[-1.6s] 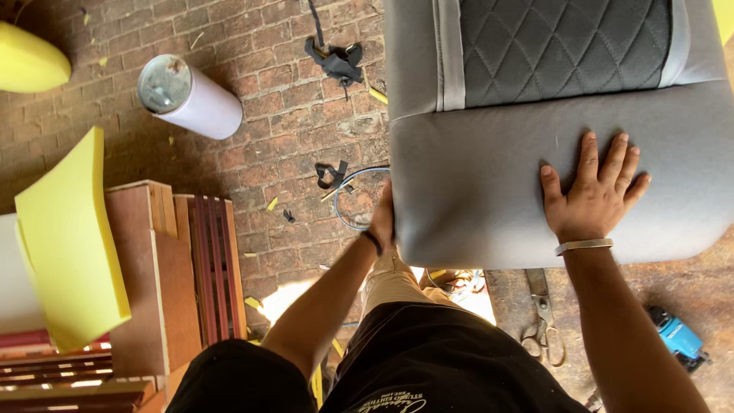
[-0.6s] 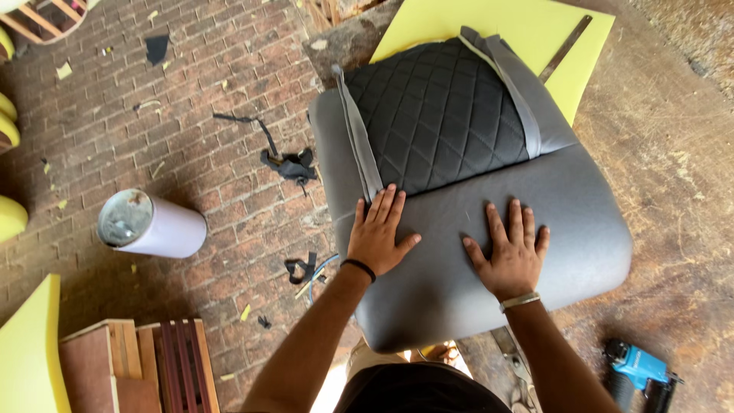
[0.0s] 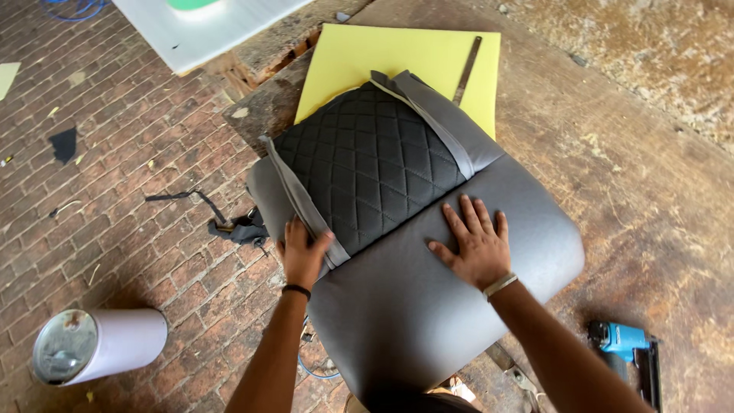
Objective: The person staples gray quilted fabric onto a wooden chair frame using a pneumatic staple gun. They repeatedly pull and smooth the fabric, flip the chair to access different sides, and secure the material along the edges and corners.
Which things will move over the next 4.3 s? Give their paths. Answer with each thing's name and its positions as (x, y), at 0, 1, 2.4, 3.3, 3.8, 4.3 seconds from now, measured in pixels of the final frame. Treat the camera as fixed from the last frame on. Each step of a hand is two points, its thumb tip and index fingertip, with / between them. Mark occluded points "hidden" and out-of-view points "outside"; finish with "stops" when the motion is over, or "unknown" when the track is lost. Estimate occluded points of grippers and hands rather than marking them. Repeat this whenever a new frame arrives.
gray quilted upholstered chair back: (413, 224) (431, 237) (402, 233) (418, 242) (429, 248) (418, 239)
left hand: (329, 232)/(301, 217) (395, 351)/(428, 344) (429, 188)/(416, 154) (499, 298)/(507, 257) (384, 310)/(351, 288) (307, 308)/(312, 307)
right hand: (431, 244)/(447, 205) (583, 303)/(576, 279) (543, 306)/(543, 312) (539, 293)/(539, 297) (551, 236)/(560, 220) (554, 198)/(537, 201)

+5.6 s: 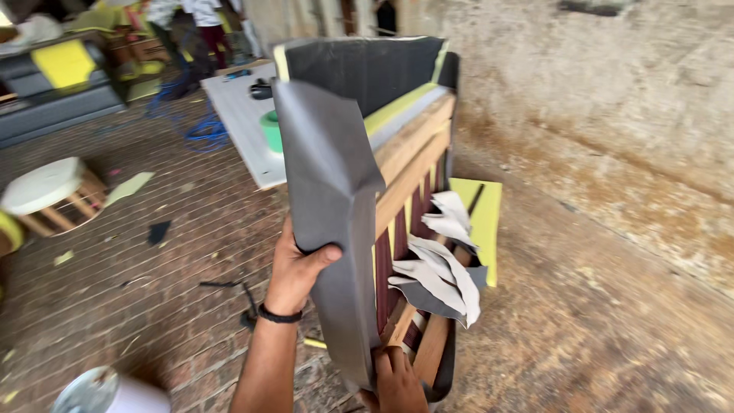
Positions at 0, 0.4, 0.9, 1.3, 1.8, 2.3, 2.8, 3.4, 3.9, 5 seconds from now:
gray quilted upholstered chair back: (373, 212) (402, 223) (408, 229) (412, 236) (387, 244) (366, 256) (451, 247) (435, 234) (441, 221) (478, 250)
left hand: (340, 252)/(319, 201) (321, 339)/(320, 255) (350, 310)/(325, 248) (353, 297)/(342, 273) (329, 351)/(322, 294) (333, 375)/(288, 300) (309, 310)/(297, 238) (259, 256)/(274, 198) (482, 200)/(505, 153) (625, 269)/(649, 239)
right hand: (366, 395)/(379, 350) (389, 351)/(384, 339) (361, 298)/(362, 272) (378, 326)/(368, 288) (373, 335)/(350, 333) (355, 351)/(321, 348) (303, 329)/(291, 299) (668, 190)/(626, 183) (651, 221)/(642, 213) (692, 306)/(690, 289)

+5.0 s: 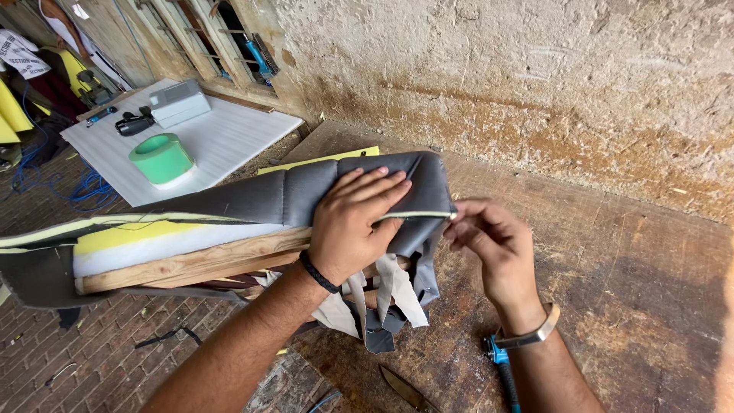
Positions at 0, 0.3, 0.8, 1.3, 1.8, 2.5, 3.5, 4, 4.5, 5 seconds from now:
gray quilted upholstered chair back: (264, 247) (266, 227) (263, 228) (253, 228) (281, 217) (251, 208) (266, 212) (251, 210) (182, 196) (161, 203)
blue pneumatic staple gun: (500, 361) (500, 361) (500, 361) (500, 361) (529, 383) (468, 245) (486, 321) (459, 360) stops
left hand: (400, 213)/(408, 180) (418, 225)/(442, 193) (402, 232)/(413, 223) (424, 240)/(436, 196) (409, 199)/(438, 154) (412, 199)/(447, 152) (366, 179)/(366, 133) (216, 217)/(215, 193) (128, 183)/(149, 154) (121, 201)/(139, 164)
right hand: (461, 223)/(455, 210) (442, 198)/(452, 188) (445, 210)/(453, 214) (416, 227)/(404, 234) (496, 411)/(536, 395) (444, 270)/(448, 260) (476, 335)/(487, 311) (278, 227)/(280, 183) (120, 199)/(153, 179) (147, 209)/(155, 189)

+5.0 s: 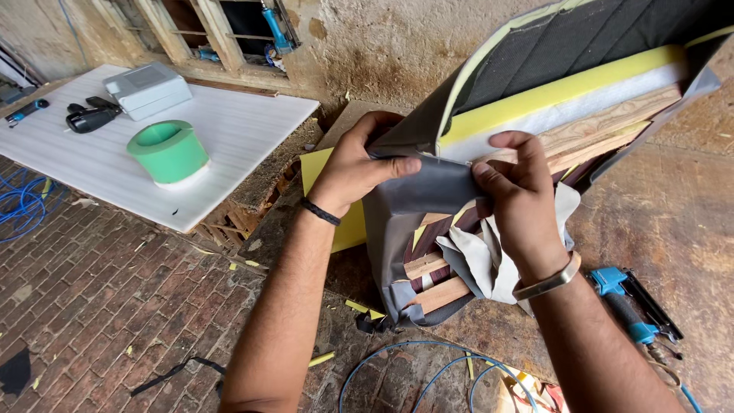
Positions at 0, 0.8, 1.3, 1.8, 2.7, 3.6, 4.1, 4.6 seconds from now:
gray quilted upholstered chair back: (516, 155) (543, 173) (553, 177) (530, 176) (544, 165) (518, 178) (500, 166) (533, 165)
blue pneumatic staple gun: (628, 301) (628, 301) (628, 301) (635, 302) (500, 242) (497, 277) (601, 292) (623, 303)
left hand: (413, 165)/(405, 124) (423, 166)/(391, 153) (447, 224)/(441, 172) (437, 218)/(440, 164) (422, 216)/(428, 158) (412, 219)/(423, 158) (402, 200)/(398, 144) (414, 209)/(374, 159)
right hand: (476, 168)/(491, 143) (448, 228)/(455, 221) (444, 232)/(445, 224) (611, 315)/(634, 299) (477, 270)/(484, 236) (467, 302)/(482, 265) (592, 312)/(603, 302) (605, 236)/(603, 214)

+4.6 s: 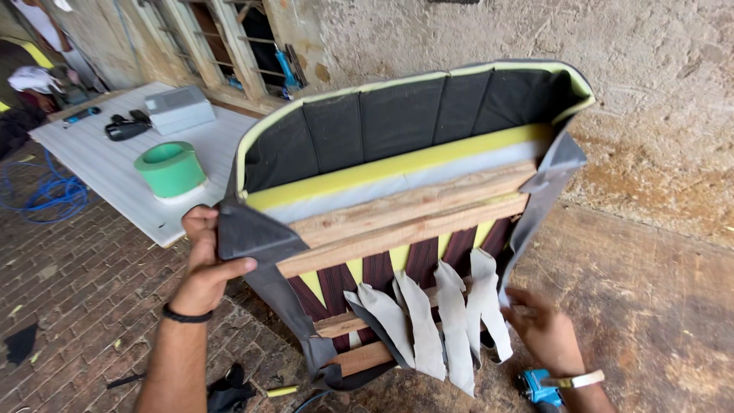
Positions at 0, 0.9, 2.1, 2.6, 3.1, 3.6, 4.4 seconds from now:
gray quilted upholstered chair back: (396, 229) (404, 179) (374, 267) (378, 265) (365, 251) (371, 249) (363, 253)
left hand: (249, 257)/(219, 205) (237, 185)/(250, 178) (397, 239)/(416, 220) (408, 291)/(434, 272) (396, 347)/(424, 324) (347, 242)/(349, 236) (329, 245)/(334, 239)
right hand: (506, 315)/(512, 290) (426, 189)/(449, 146) (385, 368)/(388, 371) (400, 382)/(399, 380) (446, 356)/(445, 348) (386, 247)/(387, 235) (409, 251)/(406, 245)

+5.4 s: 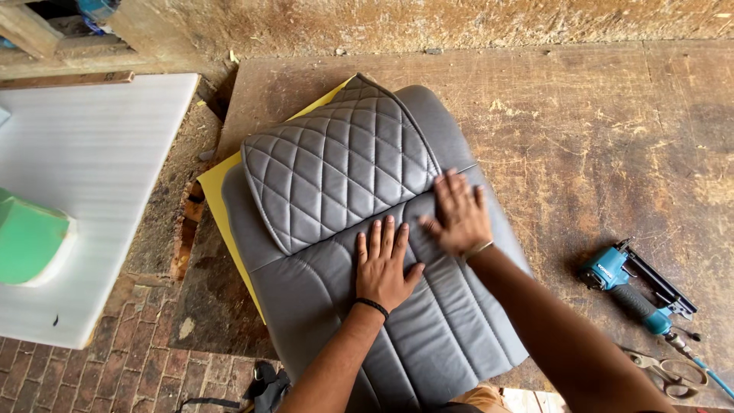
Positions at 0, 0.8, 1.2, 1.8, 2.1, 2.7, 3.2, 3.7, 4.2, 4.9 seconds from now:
gray quilted upholstered chair back: (373, 241) (380, 245) (390, 233) (388, 238) (390, 234) (393, 232) (390, 236) (384, 229) (388, 224) (427, 238)
left hand: (422, 264)/(404, 222) (411, 254)/(394, 219) (433, 289)/(414, 252) (400, 234)/(383, 199) (457, 303)/(436, 262) (453, 366)/(455, 326) (449, 365)/(460, 345) (442, 352)/(457, 337) (392, 355)/(386, 348) (332, 346)/(319, 338)
right hand: (417, 218)/(439, 178) (426, 192)/(457, 154) (433, 220)/(434, 185) (441, 269)/(442, 231) (443, 270)/(444, 232) (457, 297)/(453, 257) (471, 328)/(463, 281) (462, 331)/(461, 361) (453, 324)/(453, 324) (504, 309)/(474, 297)

